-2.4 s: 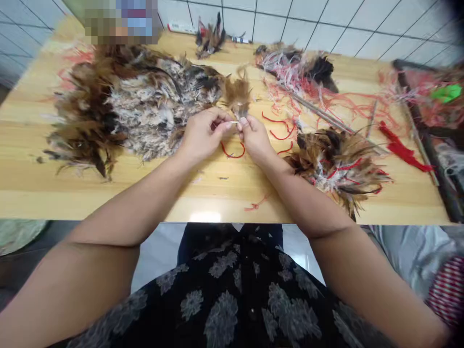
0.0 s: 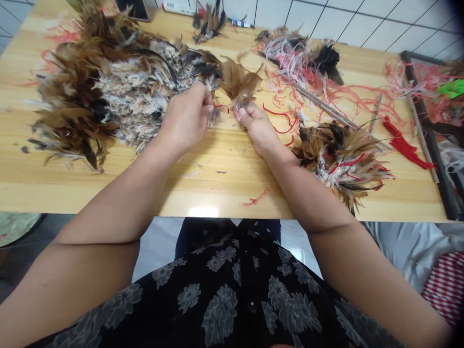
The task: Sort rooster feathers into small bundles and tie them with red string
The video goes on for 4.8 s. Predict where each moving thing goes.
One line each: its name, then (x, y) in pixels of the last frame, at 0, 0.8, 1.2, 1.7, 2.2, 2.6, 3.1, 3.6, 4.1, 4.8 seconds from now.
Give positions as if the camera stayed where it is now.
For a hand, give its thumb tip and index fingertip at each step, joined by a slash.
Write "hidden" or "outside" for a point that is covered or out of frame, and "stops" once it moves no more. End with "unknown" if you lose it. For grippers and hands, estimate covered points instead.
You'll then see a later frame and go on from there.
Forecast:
small bundle of brown feathers: (239, 84) (241, 85) (229, 101) (214, 137) (230, 83) (224, 90) (213, 136) (228, 79) (232, 85) (234, 87)
short red string: (223, 107) (228, 113) (238, 119) (221, 124) (224, 109) (238, 118) (223, 125) (229, 111) (231, 111) (224, 113)
left hand: (215, 101)/(211, 107) (216, 111)/(214, 118) (229, 124)/(225, 132) (217, 111)/(211, 118) (222, 115)/(207, 113) (231, 123)/(224, 129) (222, 119)/(212, 121) (225, 109)/(217, 117) (231, 105)/(219, 114) (235, 116)/(220, 109)
right hand: (229, 105)/(232, 120) (238, 102)/(237, 117) (242, 116)/(247, 120) (233, 127)/(224, 135) (225, 106)/(233, 118) (242, 115)/(232, 123) (233, 132)/(221, 138) (220, 119)/(233, 119) (217, 124)/(232, 121) (214, 116)/(227, 121)

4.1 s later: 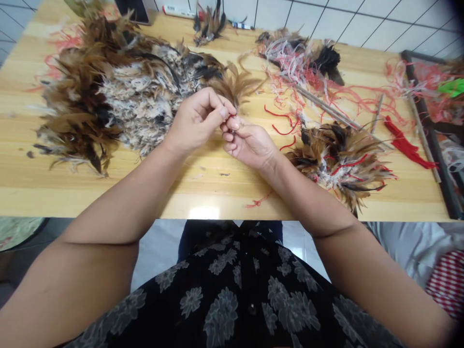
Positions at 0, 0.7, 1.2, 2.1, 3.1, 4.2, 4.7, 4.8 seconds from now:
small bundle of brown feathers: (234, 88) (236, 90) (231, 82) (229, 81) (225, 88) (232, 84) stops
short red string: (233, 114) (227, 116) (229, 118) (228, 119) (227, 121) (227, 111) (229, 114) (229, 114)
left hand: (234, 109)/(221, 117) (237, 119)/(222, 112) (234, 115)/(224, 115) (232, 128)/(228, 116) (228, 124)/(225, 119) (230, 115)/(225, 111) (235, 116)/(228, 108) (234, 115)/(231, 103)
right hand: (219, 127)/(234, 124) (216, 118)/(229, 124) (216, 125)/(236, 128) (223, 128)/(234, 128) (222, 124)/(228, 124) (223, 119)/(234, 122) stops

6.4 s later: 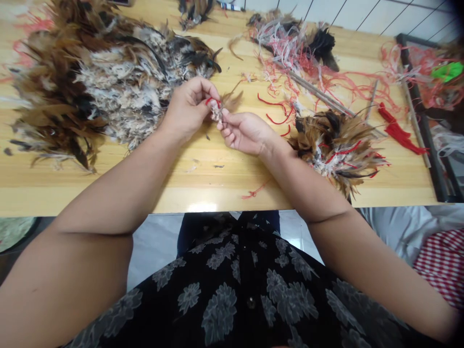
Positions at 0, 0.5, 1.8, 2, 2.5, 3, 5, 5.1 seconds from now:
small bundle of brown feathers: (225, 103) (220, 112) (226, 112) (225, 112) (224, 110) (225, 111) (228, 106) (228, 106)
short red string: (213, 101) (214, 107) (215, 115) (215, 114) (216, 113) (218, 115) (220, 110) (220, 110)
left hand: (228, 101)/(211, 99) (231, 111)/(218, 108) (229, 117)/(209, 113) stops
right hand: (219, 109)/(218, 117) (223, 110)/(222, 107) (230, 120)/(231, 125) (230, 117)/(230, 123) (228, 121)/(225, 112) (225, 118)/(228, 124) (241, 118)/(233, 122) (240, 118)/(233, 121)

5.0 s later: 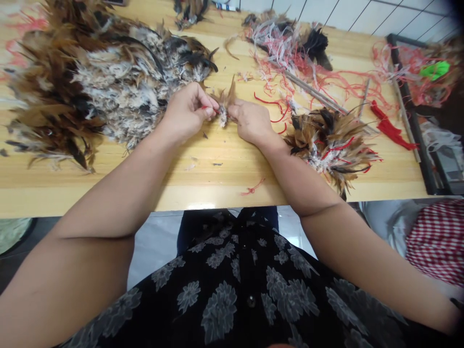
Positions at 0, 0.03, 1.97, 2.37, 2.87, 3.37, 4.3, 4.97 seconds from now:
short red string: (217, 109) (217, 109) (221, 116) (224, 115) (225, 118) (223, 120) (220, 118) (223, 116)
right hand: (238, 116)/(231, 121) (237, 117)/(230, 120) (226, 118)/(218, 116) (220, 107)/(223, 109) (222, 116)/(217, 118) (223, 118)/(217, 120) (222, 114)/(219, 116) (221, 114)/(218, 115)

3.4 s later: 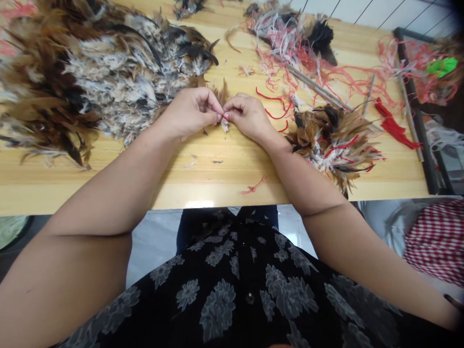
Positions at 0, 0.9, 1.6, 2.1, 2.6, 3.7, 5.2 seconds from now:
short red string: (223, 116) (221, 114) (223, 112) (221, 112) (224, 112) (227, 117) (225, 99)
left hand: (219, 119)/(217, 113) (216, 114)/(218, 111) (227, 113)/(213, 105) (223, 111)/(217, 106) (219, 112)/(218, 108) (229, 116)/(222, 115) (235, 109)/(218, 98)

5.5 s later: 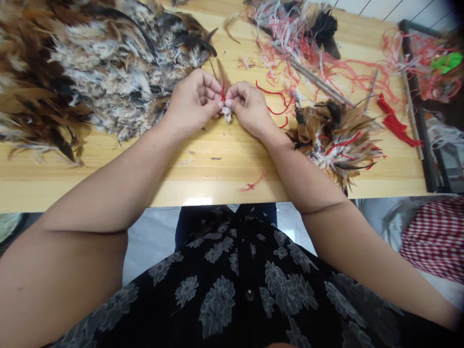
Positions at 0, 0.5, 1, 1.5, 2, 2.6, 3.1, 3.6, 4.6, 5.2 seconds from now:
short red string: (223, 95) (225, 91) (215, 88) (217, 90) (220, 91) (224, 103) (220, 101) (221, 102) (222, 99) (227, 102)
left hand: (236, 109)/(216, 92) (232, 104)/(221, 95) (227, 91)/(209, 97) (227, 94)/(211, 94) (231, 100)/(214, 91) (219, 111)/(220, 104) (230, 108)/(218, 102) (226, 105)/(214, 96) (223, 100)/(216, 94) (227, 106)/(219, 100)
right hand: (217, 101)/(224, 105) (222, 105)/(226, 105) (216, 101)/(223, 103) (206, 96)/(223, 101) (211, 96)/(228, 102) (216, 94)/(223, 102) (203, 89)/(220, 95) (214, 103)/(222, 102) (206, 97)/(223, 103) (215, 101)/(218, 101)

